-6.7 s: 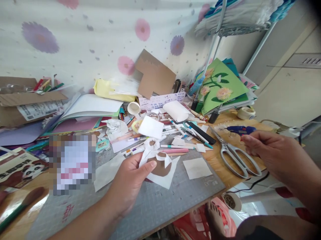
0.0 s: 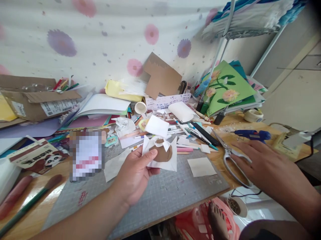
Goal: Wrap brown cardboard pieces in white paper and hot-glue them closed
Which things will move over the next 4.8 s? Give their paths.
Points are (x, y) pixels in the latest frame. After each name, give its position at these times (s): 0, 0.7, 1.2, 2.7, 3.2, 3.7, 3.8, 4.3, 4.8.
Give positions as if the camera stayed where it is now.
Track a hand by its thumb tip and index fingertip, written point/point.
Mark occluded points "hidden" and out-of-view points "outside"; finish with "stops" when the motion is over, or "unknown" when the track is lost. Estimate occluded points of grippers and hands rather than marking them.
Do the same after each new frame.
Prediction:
brown cardboard piece in white paper: (161, 154) (165, 160) (161, 158) (163, 161) (163, 160) (162, 160) (162, 160) (163, 161) (165, 165)
left hand: (158, 148)/(159, 145) (162, 154)/(165, 151) (161, 154)/(162, 148) (164, 156)/(166, 149) (164, 154)/(166, 151) (163, 154)/(164, 150) (163, 154)/(165, 149) (163, 156)/(164, 148) (164, 159)/(166, 148)
right hand: (232, 158)/(230, 151) (174, 168)/(179, 169) (173, 164)/(176, 167) (173, 155)/(179, 164) (179, 158)/(181, 160) (178, 155)/(178, 159) (177, 159)/(177, 158) (175, 154)/(177, 159) (172, 156)/(177, 161)

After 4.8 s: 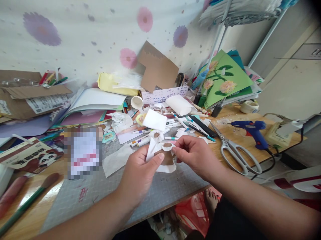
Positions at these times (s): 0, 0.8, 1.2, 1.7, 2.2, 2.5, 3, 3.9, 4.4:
brown cardboard piece in white paper: (165, 157) (162, 153) (161, 152) (167, 164) (171, 162) (169, 168) (170, 172) (172, 164) (177, 169)
left hand: (164, 152)/(164, 141) (162, 147)/(163, 142) (161, 147)/(162, 144) (167, 155)/(165, 158) (171, 157)/(172, 158) (166, 157)/(161, 169) (167, 157)/(164, 165) (164, 150)/(172, 154) (164, 150)/(172, 155)
right hand: (171, 149)/(176, 153) (179, 140)/(174, 147) (168, 160)/(174, 163) (176, 161)/(184, 163) (173, 152)/(176, 156) (172, 157)/(175, 160) (169, 159)/(166, 158) (172, 150)/(177, 156) (176, 152)/(180, 158)

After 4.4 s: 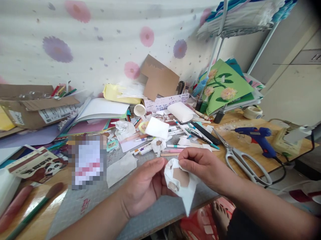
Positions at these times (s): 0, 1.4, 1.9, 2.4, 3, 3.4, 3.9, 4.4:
brown cardboard piece in white paper: (181, 180) (165, 163) (162, 159) (163, 157) (166, 163) (167, 163) (164, 158) (163, 157)
blue hot glue gun: (258, 136) (258, 136) hidden hidden (202, 168) (206, 166) (211, 167) (215, 170)
left hand: (166, 160)/(175, 165) (155, 151)/(156, 139) (152, 146)/(157, 139) (153, 148)/(161, 145) (156, 150)/(165, 147) (157, 151)/(162, 146) (155, 151)/(161, 145) (154, 150)/(158, 144)
right hand: (179, 161)/(183, 169) (227, 142)/(233, 151) unknown

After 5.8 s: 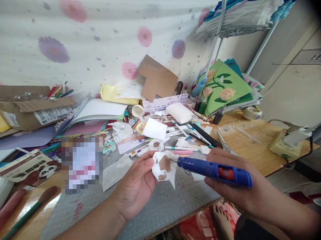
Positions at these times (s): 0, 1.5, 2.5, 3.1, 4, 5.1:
brown cardboard piece in white paper: (164, 165) (164, 166) (167, 175) (163, 168) (160, 170) (158, 164)
blue hot glue gun: (215, 171) (251, 135) (240, 147) stops
left hand: (155, 158)/(161, 151) (152, 156)/(158, 150) (155, 163)/(168, 159) (154, 157)/(164, 151) (153, 156)/(162, 149) (148, 151)/(158, 145)
right hand: (208, 178)/(211, 184) (248, 130)/(256, 124) (175, 161)/(175, 165) (175, 178)/(165, 164) (172, 191)/(163, 154) (181, 186)/(168, 164)

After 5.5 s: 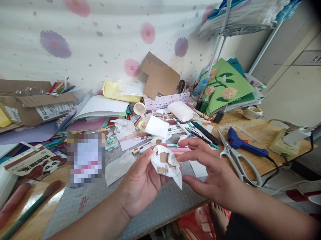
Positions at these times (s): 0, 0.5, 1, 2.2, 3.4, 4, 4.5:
brown cardboard piece in white paper: (166, 162) (172, 166) (178, 160) (168, 154) (172, 157) (168, 155) (166, 151)
left hand: (153, 148)/(165, 145) (159, 153)/(171, 151) (162, 157)/(171, 156) (167, 161)/(163, 167) (166, 159)/(164, 168) (163, 159)/(161, 166) (160, 153)/(160, 161)
right hand: (185, 177)/(176, 161) (177, 176)/(177, 155) (175, 173)/(176, 169) (183, 157)/(185, 152) (199, 197)/(205, 203) (188, 184)/(195, 185) (175, 160)/(170, 139)

